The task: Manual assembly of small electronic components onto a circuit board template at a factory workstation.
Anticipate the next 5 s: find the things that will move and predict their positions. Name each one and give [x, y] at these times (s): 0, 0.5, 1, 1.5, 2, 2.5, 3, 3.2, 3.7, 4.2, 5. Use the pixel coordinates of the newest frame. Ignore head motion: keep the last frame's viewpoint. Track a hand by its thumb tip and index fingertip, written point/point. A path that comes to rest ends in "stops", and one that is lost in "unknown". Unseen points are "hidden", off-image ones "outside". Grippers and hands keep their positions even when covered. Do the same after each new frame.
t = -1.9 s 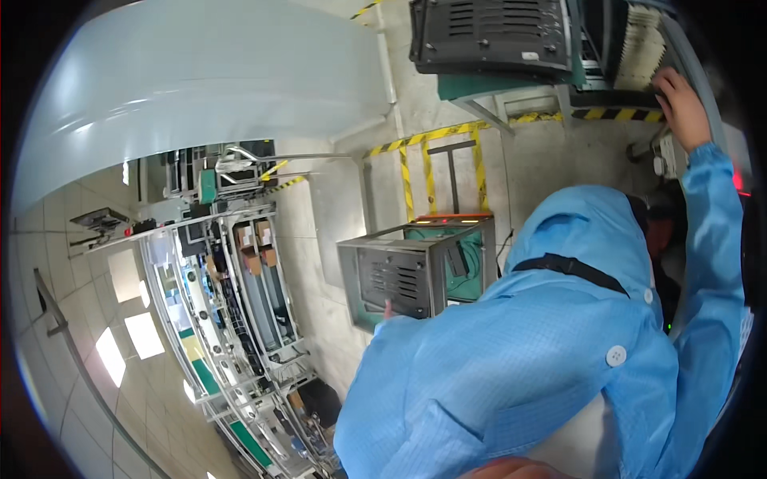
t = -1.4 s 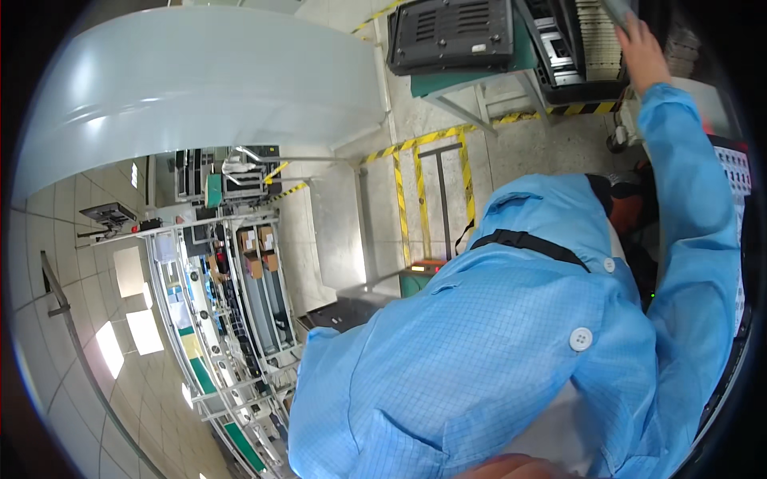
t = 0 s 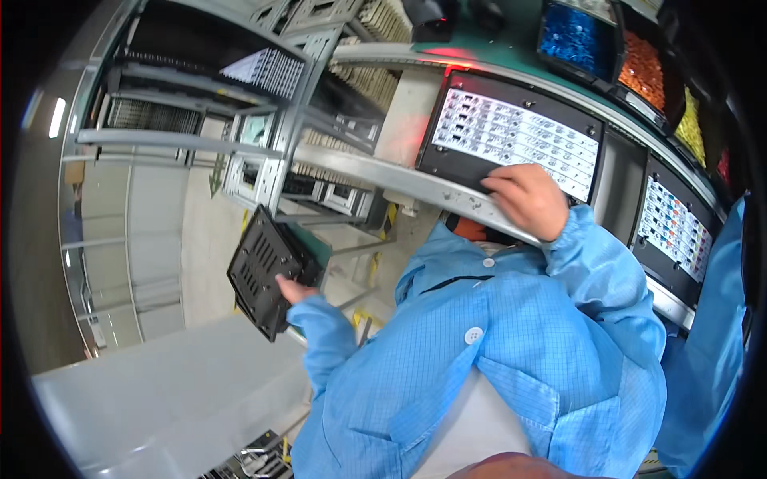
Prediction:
black slotted carrier tray: [265, 272] [284, 219] stops
black carrier with white circuit board: [515, 141] [521, 151] [520, 147] [526, 143] [521, 142] [518, 149] [525, 146] stops
bunch of small yellow components: hidden hidden hidden hidden hidden hidden hidden hidden [673, 98] [684, 98] [575, 115]
left hand: [279, 268]/[286, 260] [452, 104]/[449, 89] [465, 104]/[461, 90] [527, 116]/[530, 111] [493, 177]/[509, 171] [463, 129]/[473, 110] [438, 147]/[454, 127] [439, 144]/[451, 129] [427, 143]/[445, 128] [425, 140]/[443, 125] [544, 116]/[550, 108]
right hand: [503, 196]/[492, 182] [595, 164]/[599, 151] [586, 152]/[594, 136] [572, 198]/[584, 181] [577, 196]/[580, 188] [583, 194]/[587, 185] [599, 192]/[605, 173] [642, 166]/[652, 155] [667, 100]/[668, 97] [685, 93]/[683, 92] [579, 115]/[578, 105]

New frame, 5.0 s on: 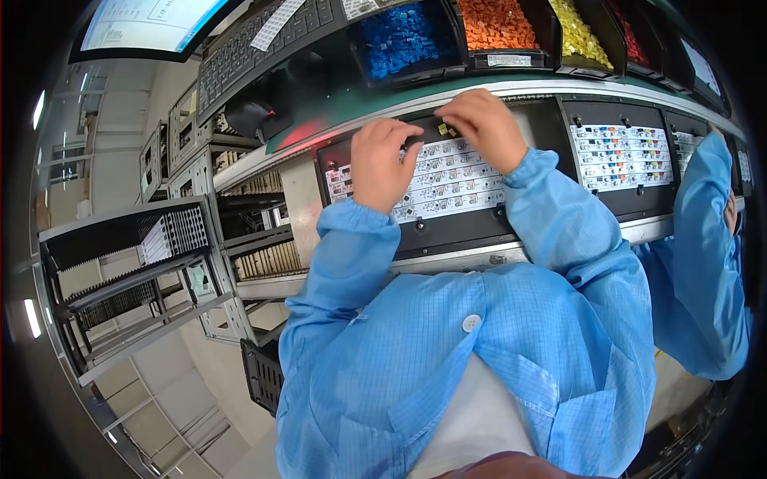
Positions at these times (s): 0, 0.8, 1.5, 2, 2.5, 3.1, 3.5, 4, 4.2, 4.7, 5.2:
bunch of small yellow components: [445, 128] [465, 160] stops
left hand: [417, 147]/[418, 134] [443, 142]/[441, 141] [440, 144]/[441, 142] [435, 127]/[436, 123] [436, 142]/[436, 137] [451, 171]/[447, 168] [452, 172]/[452, 172] [449, 125]/[451, 117] [448, 125]/[445, 120] [451, 179]/[449, 171] [464, 193]/[463, 188]
right hand: [451, 120]/[445, 110] [481, 122]/[475, 107] [476, 129]/[471, 117] [460, 160]/[455, 152] [461, 158]/[458, 152] [467, 125]/[469, 115] [482, 129]/[480, 115] [478, 167]/[474, 157] [473, 178]/[473, 171] [472, 185]/[471, 178] [489, 162]/[490, 154]

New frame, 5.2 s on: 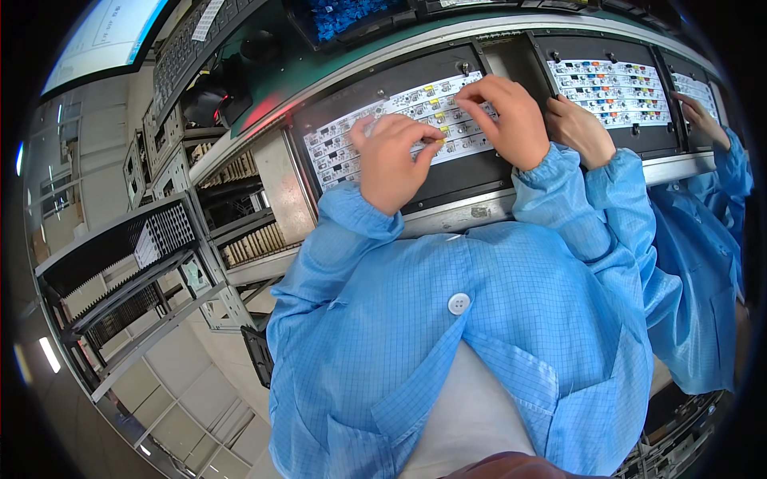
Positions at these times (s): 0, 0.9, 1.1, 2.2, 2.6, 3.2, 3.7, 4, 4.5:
bunch of small black components: hidden hidden hidden outside hidden hidden hidden [450, 25] [421, 83]
bunch of small red components: hidden hidden hidden outside outside outside outside [572, 29] [545, 48]
left hand: [439, 146]/[436, 141] [439, 152]/[448, 132] [448, 95]/[457, 66] outside unknown
right hand: [461, 109]/[461, 100] [495, 93]/[485, 81] [523, 88]/[514, 78] outside outside outside outside [592, 14]/[552, 3] [546, 44]/[533, 31]

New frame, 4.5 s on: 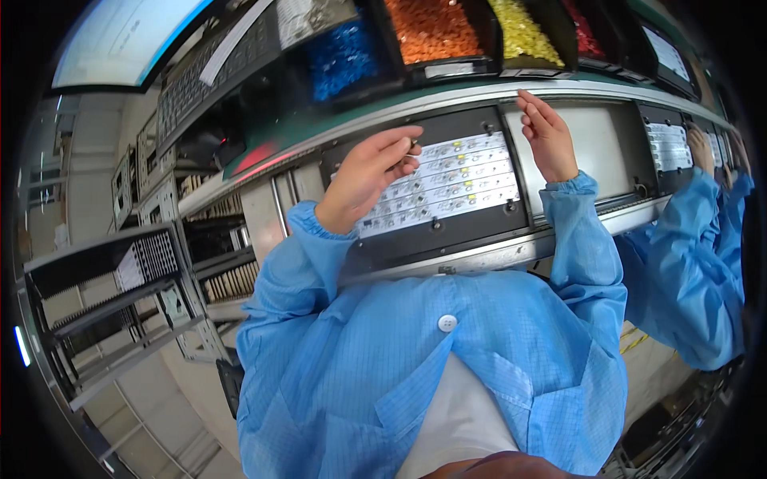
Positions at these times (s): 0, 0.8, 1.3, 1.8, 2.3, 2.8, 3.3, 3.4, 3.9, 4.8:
bunch of small black components: [411, 146] [439, 138] [436, 143] [439, 143] [440, 144] [438, 146] [439, 154] stops
bunch of small red components: [526, 110] [491, 151] [495, 147] [505, 176] stops
left hand: [400, 142]/[415, 135] [434, 142]/[436, 138] [430, 147]/[430, 143] [431, 147]/[434, 144] [431, 148]/[435, 144] [428, 150]/[433, 147] [424, 143]/[428, 137] [423, 141]/[427, 135] [425, 147]/[426, 141] [431, 162]/[435, 159]
right hand: [527, 106]/[517, 92] [476, 170]/[470, 161] [476, 163]/[479, 153] [498, 137]/[488, 134] [490, 140]/[482, 129] [486, 144]/[479, 134] [477, 138]/[473, 129] [473, 138]/[469, 129] [472, 143]/[468, 136] [483, 148]/[481, 137]

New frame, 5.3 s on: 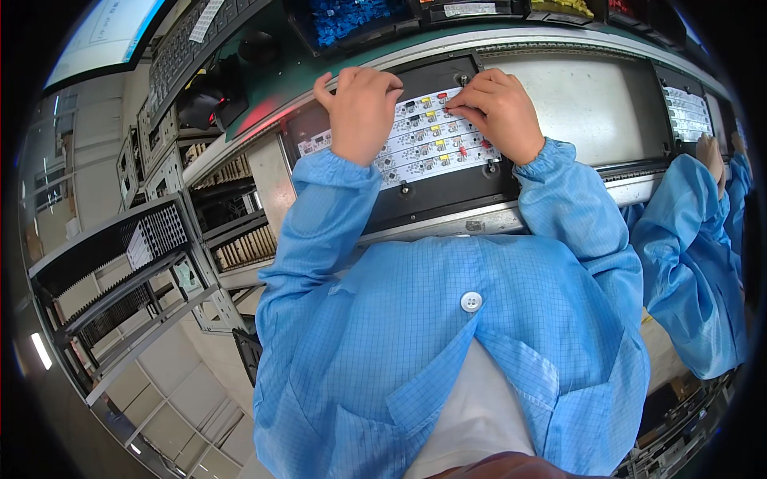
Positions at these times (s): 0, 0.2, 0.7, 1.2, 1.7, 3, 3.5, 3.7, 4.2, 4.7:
left hand: [398, 92]/[396, 86] [398, 94]/[396, 89] [403, 123]/[407, 116] [415, 131]/[414, 128] [417, 132]/[418, 131] [396, 105]/[397, 94] [409, 124]/[421, 114] [410, 135]/[422, 127] [415, 143]/[419, 140] [420, 145]/[424, 146]
right hand: [458, 112]/[457, 104] [458, 112]/[455, 102] [458, 110]/[453, 103] [467, 147]/[464, 133] [469, 132]/[473, 124] [464, 122]/[459, 112] [465, 124]/[461, 115] [474, 123]/[472, 113] [485, 126]/[487, 113] [483, 116]/[479, 105]

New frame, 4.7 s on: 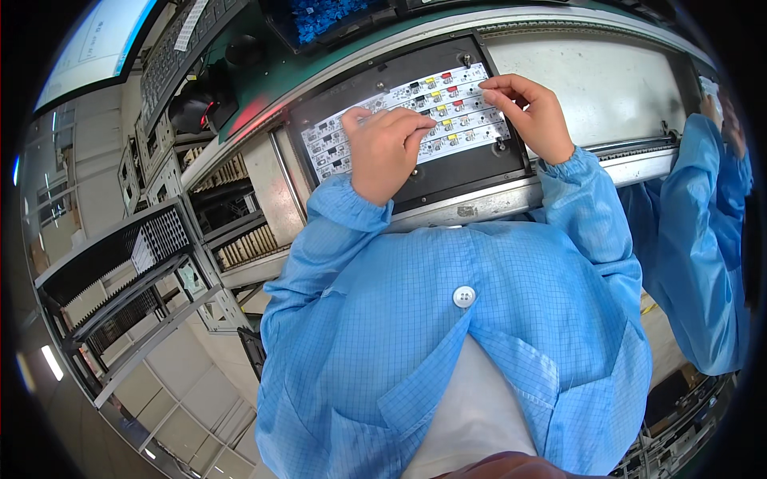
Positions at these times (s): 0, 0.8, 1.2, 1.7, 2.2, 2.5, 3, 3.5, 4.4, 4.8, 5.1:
single small red component: hidden hidden hidden hidden hidden hidden outside [484, 118] [478, 126] stops
left hand: [425, 128]/[429, 128] [379, 70]/[383, 66] [380, 72]/[381, 69] [392, 81]/[405, 74] [394, 123]/[400, 111] [427, 139]/[426, 133] [435, 143]/[436, 142] [430, 151]/[441, 143] [415, 139]/[419, 136] stops
right hand: [487, 97]/[483, 86] [484, 101]/[480, 95] [472, 116]/[470, 109] [472, 120]/[470, 113] outside outside outside [493, 121]/[485, 109] [493, 132]/[483, 125] stops

